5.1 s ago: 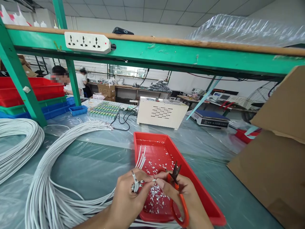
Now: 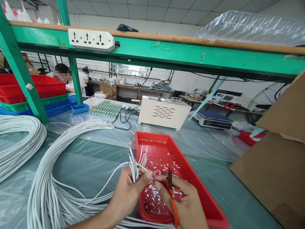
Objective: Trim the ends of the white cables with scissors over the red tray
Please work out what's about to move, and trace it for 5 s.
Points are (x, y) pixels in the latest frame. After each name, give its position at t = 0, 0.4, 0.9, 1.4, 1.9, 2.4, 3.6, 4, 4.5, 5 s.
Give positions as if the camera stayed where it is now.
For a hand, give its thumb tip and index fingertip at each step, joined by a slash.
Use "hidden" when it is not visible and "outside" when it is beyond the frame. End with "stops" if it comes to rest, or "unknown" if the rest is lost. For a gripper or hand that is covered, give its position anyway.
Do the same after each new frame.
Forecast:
orange-handled scissors: (171, 190) (172, 194) (168, 199) (176, 186) (176, 193) (176, 182) (177, 180) (182, 179) (178, 183) (178, 180)
bunch of white cables: (134, 173) (136, 174) (138, 176) (135, 170) (137, 175) (133, 176) (142, 182) (141, 176) (138, 177) (141, 178)
left hand: (153, 171)/(152, 181) (157, 173)/(155, 178) (157, 176)/(155, 181) (153, 169)/(157, 173) (151, 173)/(157, 164) (155, 177)/(156, 177) (160, 180)/(173, 186) (158, 176)/(164, 185) (160, 180)/(161, 180) (162, 183)/(167, 188)
right hand: (158, 185)/(154, 181) (159, 185)/(155, 189) (161, 190)/(158, 191) (158, 182)/(158, 187) (167, 186)/(161, 185) (159, 184)/(161, 177) (160, 180)/(162, 183) (165, 173)/(169, 176) (159, 186)/(162, 182) (164, 179)/(165, 184)

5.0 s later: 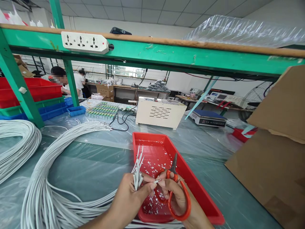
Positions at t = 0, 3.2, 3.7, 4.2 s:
orange-handled scissors: (173, 179) hidden hidden (210, 190)

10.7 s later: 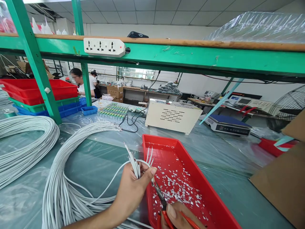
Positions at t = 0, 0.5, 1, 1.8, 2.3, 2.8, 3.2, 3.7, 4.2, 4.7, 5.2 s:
orange-handled scissors: hidden hidden hidden (178, 196) (174, 212) (193, 188) (189, 200) (187, 194) (185, 189) (188, 193) (193, 190)
bunch of white cables: (136, 169) (137, 168) (138, 170) (141, 180) (140, 175) (141, 171) (150, 181) (152, 173) (158, 180) (149, 179) (146, 180)
left hand: (156, 167)/(152, 176) (158, 167)/(152, 177) (160, 171)/(153, 180) (166, 183)/(161, 191) (162, 176)/(155, 184) (161, 171)/(158, 184) (171, 188)/(167, 198) (164, 181)/(161, 175) (172, 192)/(166, 186) (170, 186)/(168, 189) (170, 189)/(166, 190)

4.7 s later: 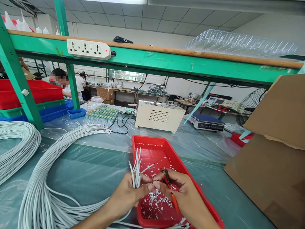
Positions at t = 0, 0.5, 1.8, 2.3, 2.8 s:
left hand: (155, 184)/(154, 187) (155, 186)/(152, 189) (157, 187)/(159, 194) (148, 177)/(146, 179) (150, 182)/(148, 180)
right hand: (154, 181)/(154, 185) (156, 181)/(157, 183) (158, 181)/(160, 188) (154, 187)/(170, 193) (153, 187)/(171, 199)

